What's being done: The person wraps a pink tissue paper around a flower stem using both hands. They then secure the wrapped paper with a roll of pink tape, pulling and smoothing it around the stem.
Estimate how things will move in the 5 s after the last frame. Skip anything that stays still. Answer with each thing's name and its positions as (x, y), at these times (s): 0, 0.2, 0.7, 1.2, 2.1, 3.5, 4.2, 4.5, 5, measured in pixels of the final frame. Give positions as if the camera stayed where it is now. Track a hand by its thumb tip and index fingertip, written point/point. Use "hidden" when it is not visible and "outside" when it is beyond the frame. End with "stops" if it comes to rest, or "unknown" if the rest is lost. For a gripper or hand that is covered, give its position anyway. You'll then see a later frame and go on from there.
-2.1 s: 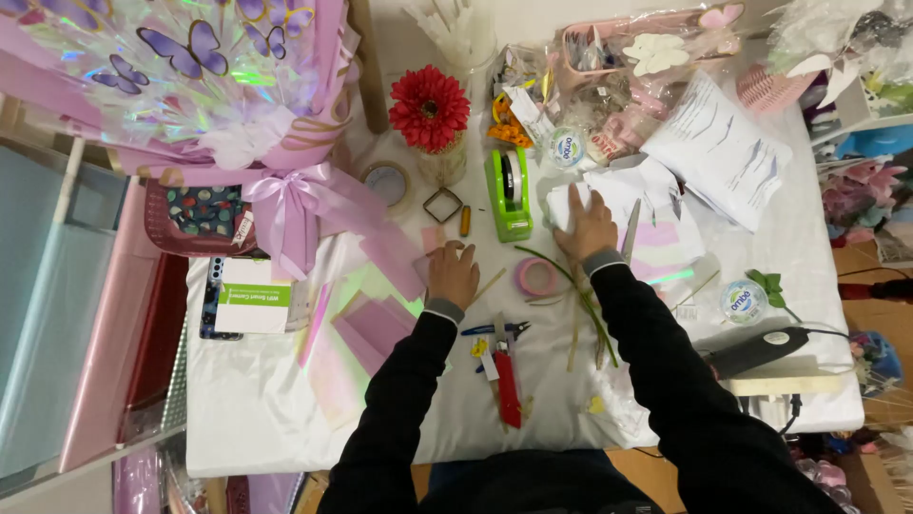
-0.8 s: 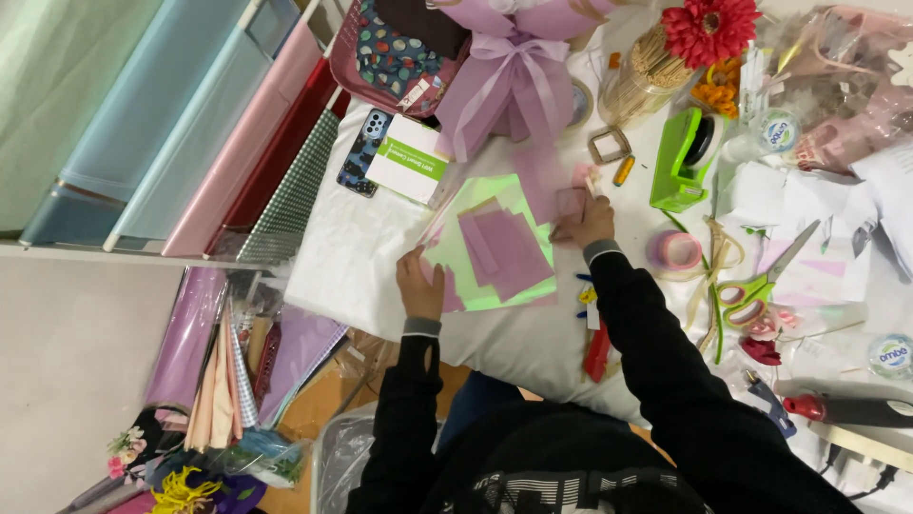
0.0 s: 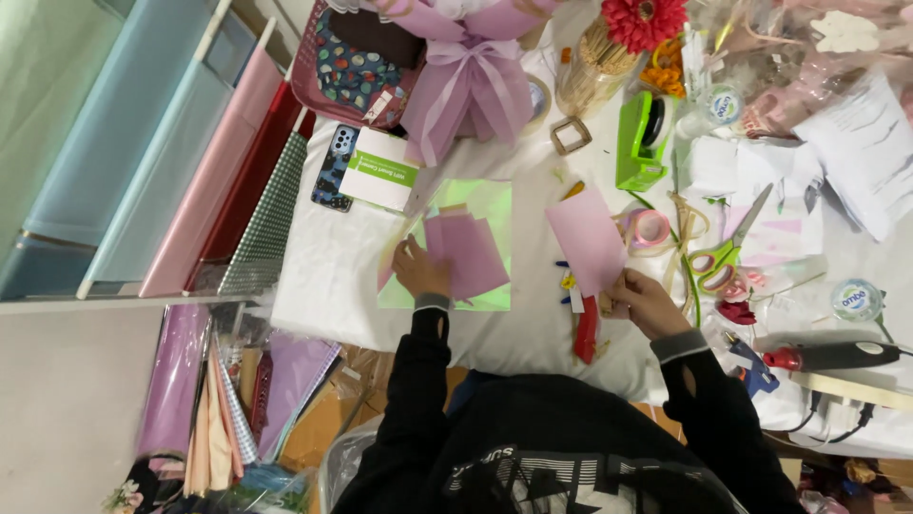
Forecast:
pink tissue paper piece: (586, 240) (578, 254) (497, 254) (454, 261) (349, 302) (403, 273) (403, 231) (542, 246) (621, 307)
brown cardboard square loop: (571, 136) (571, 136) (571, 136) (571, 136) (571, 136) (789, 320) (824, 359) (750, 378) (610, 364)
brown cardboard rectangular loop: (613, 293) (609, 284) (518, 289) (476, 304) (391, 320) hidden (432, 267) (543, 314) hidden
left hand: (451, 256)/(407, 233) (518, 269)/(478, 243) (533, 266)/(541, 253) (486, 278)/(491, 285) (377, 299)/(385, 308) (400, 293)/(390, 279) (442, 256)/(426, 231) (577, 277)/(571, 292) (657, 347)/(634, 321)
right hand: (598, 294)/(601, 287) (599, 312)/(602, 300) (554, 324)/(554, 295) (588, 265)/(581, 241) (630, 121)/(635, 110) (788, 340)/(791, 343) (861, 376)/(847, 379) (788, 389)/(804, 398) (690, 390)/(715, 361)

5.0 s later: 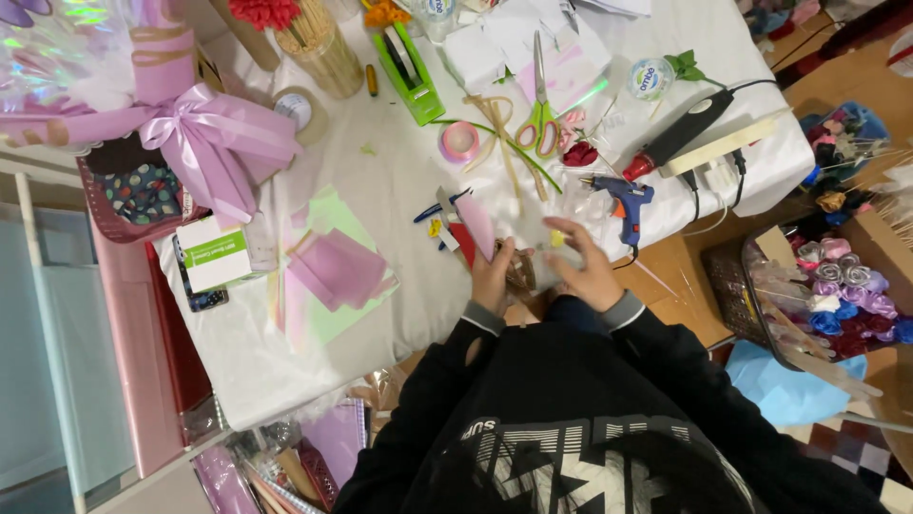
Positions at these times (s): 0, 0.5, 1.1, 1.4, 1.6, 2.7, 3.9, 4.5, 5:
pink tissue paper piece: (478, 224) (436, 235) (447, 207) (460, 198) (452, 203) (361, 219) (360, 233) stops
clear plastic scrap: (582, 207) (576, 199) (564, 198) (500, 257) (495, 256) (406, 271) (386, 279) stops
left hand: (513, 237)/(495, 227) (459, 246)/(460, 254) (469, 216)/(472, 223) (491, 207)/(496, 205) (477, 216)/(481, 214) (388, 222)/(390, 231) (346, 242)/(388, 255) stops
right hand: (545, 256)/(549, 219) (567, 217)/(568, 199) (571, 205)/(579, 187) (511, 250)/(514, 232) (507, 246)/(506, 237) (562, 247)/(565, 231) (556, 235)/(558, 223) (555, 232)/(559, 228) (560, 238)/(565, 228)

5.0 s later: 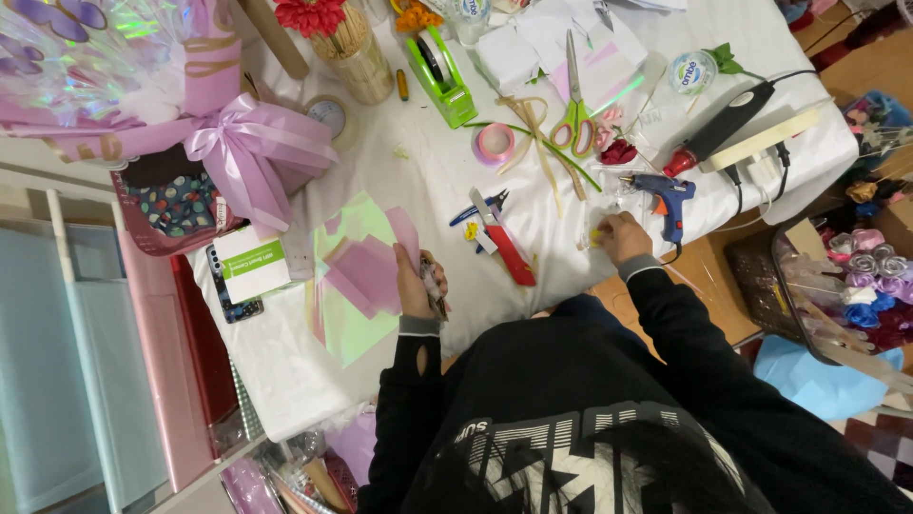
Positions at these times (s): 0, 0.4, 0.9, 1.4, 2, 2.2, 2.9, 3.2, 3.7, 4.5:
pink tissue paper piece: (405, 236) (409, 236) (411, 241) (414, 241) (409, 240) (443, 223) (385, 265) (393, 263) (506, 240) (528, 244)
clear plastic scrap: (432, 283) (435, 283) (436, 287) (439, 288) (438, 284) (473, 272) hidden hidden hidden hidden
yellow paper scrap: (595, 237) (595, 237) (595, 237) (595, 240) (594, 218) (516, 259) (427, 292) (434, 286) hidden hidden
left hand: (391, 244)/(431, 259) (396, 244)/(435, 259) (398, 249)/(436, 264) (401, 248)/(439, 264) (394, 248)/(435, 260) (448, 236)/(467, 248) (409, 270)/(413, 274) (426, 267)/(426, 271) (512, 259)/(498, 253) (511, 266)/(507, 250)
right hand: (597, 237)/(601, 227) (593, 236)/(598, 228) (591, 234)/(597, 228) (596, 235)/(602, 229) (604, 213)/(608, 206) (524, 251)/(524, 242) (527, 271)/(530, 263) (509, 226)/(512, 224) (517, 230)/(520, 222) (580, 254)/(580, 250)

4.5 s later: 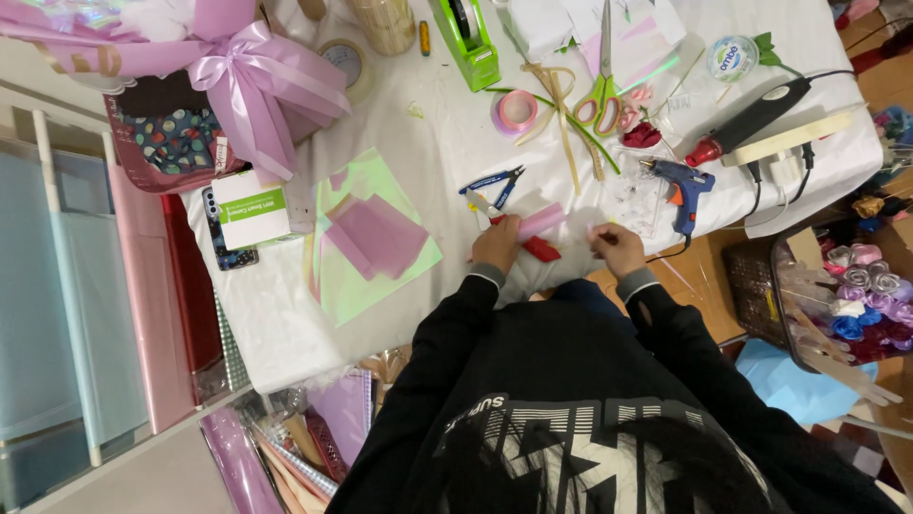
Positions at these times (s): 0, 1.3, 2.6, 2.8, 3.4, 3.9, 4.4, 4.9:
pink tissue paper piece: (538, 221) (377, 209) (397, 230) (394, 229) (445, 216) (447, 226) (421, 241) (382, 260)
white paper strip: (490, 214) (490, 214) hidden hidden hidden (487, 275) (475, 278) (439, 280)
left hand: (518, 242)/(516, 225) (408, 210)/(398, 214) (424, 233)/(415, 234) (422, 233)/(414, 235) (455, 226)/(462, 228) (464, 230)/(476, 237) (434, 249)/(458, 253) (398, 267)/(415, 272)
right hand: (589, 237)/(589, 233) (499, 228)/(503, 224) (494, 253)/(498, 245) (497, 255)/(502, 251) (467, 249)/(468, 241) (456, 263)/(470, 242) (436, 271)/(453, 251) (485, 213)/(481, 199)

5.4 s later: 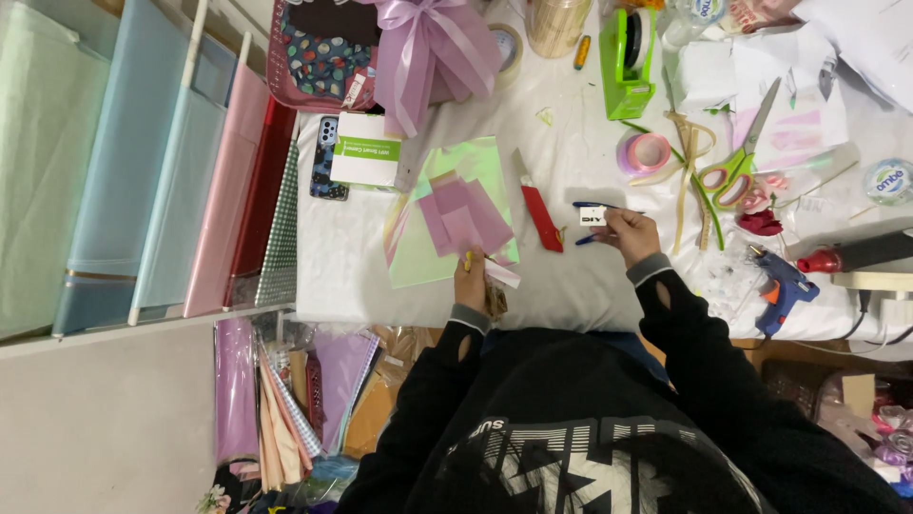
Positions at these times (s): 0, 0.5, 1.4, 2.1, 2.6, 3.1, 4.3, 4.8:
pink tissue paper piece: (462, 231) (583, 215) (606, 216) (582, 201) (542, 243) (613, 193) (596, 198) (629, 189)
yellow price label: (592, 216) (591, 260) hidden hidden hidden hidden hidden hidden
white paper strip: (502, 274) hidden hidden (629, 259) (595, 291) (637, 264) (638, 259) (671, 260)
beige ribbon strips: (688, 151) (688, 151) (688, 151) (688, 151) (681, 147) (710, 214) (717, 201) (766, 236)
left hand: (475, 248)/(479, 256) (595, 235)/(585, 234) (635, 240)/(600, 227) (614, 220)/(603, 224) (572, 257)/(559, 257) (643, 223)/(623, 210) (635, 223)/(617, 218) (667, 218)/(651, 204)
right hand: (603, 212)/(600, 215) (594, 267)/(599, 261) (673, 275)/(676, 266) (681, 204)/(690, 182) (670, 156)/(676, 156) (720, 214)/(717, 204) (745, 201)/(750, 195) (766, 254)/(756, 244)

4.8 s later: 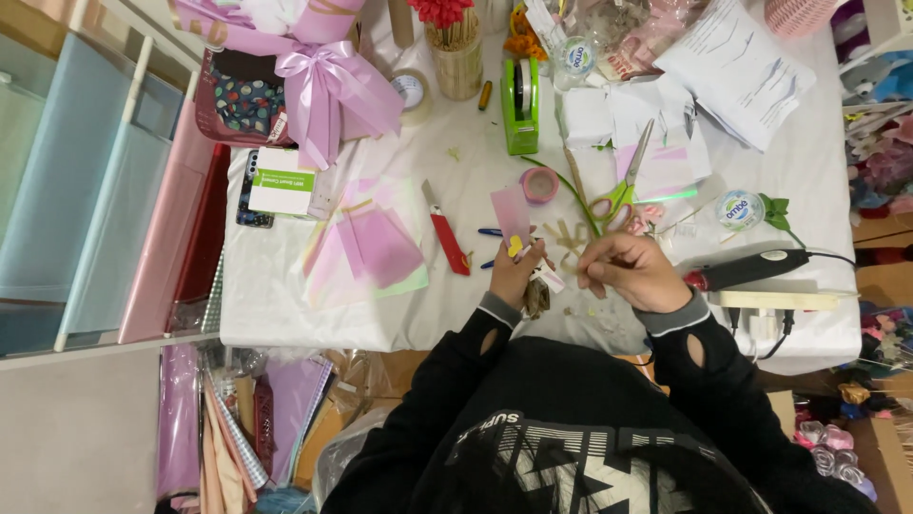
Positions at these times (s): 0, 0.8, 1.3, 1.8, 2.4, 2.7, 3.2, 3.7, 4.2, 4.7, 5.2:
pink tissue paper piece: (511, 214) (455, 202) (514, 199) (511, 207) (531, 210) (489, 250) (496, 230) (558, 243) (574, 258) (583, 251) (566, 250)
white paper strip: (549, 278) (499, 251) hidden hidden hidden hidden hidden hidden hidden hidden hidden
beige ribbon strips: (576, 254) (622, 237) (561, 249) (564, 245) (565, 250) (530, 285) hidden hidden hidden hidden hidden
left hand: (541, 240)/(533, 228) (480, 217)/(474, 223) (547, 218)/(542, 216) (543, 225)/(551, 220) (559, 235)/(557, 222) (519, 258)/(518, 260) (519, 259)/(509, 248) (565, 294)/(528, 236) (571, 315)/(527, 248) (572, 300)/(565, 293) (561, 290)/(560, 276)
right hand: (587, 270)/(581, 262) (648, 231)/(651, 225) (556, 253)/(560, 248) (549, 264)/(551, 259) (559, 260)/(560, 259) (527, 302)/(531, 299) (588, 265)/(596, 263) (549, 284)/(541, 257) (555, 291)/(552, 284) (553, 272)/(550, 265) (548, 249)/(548, 240)

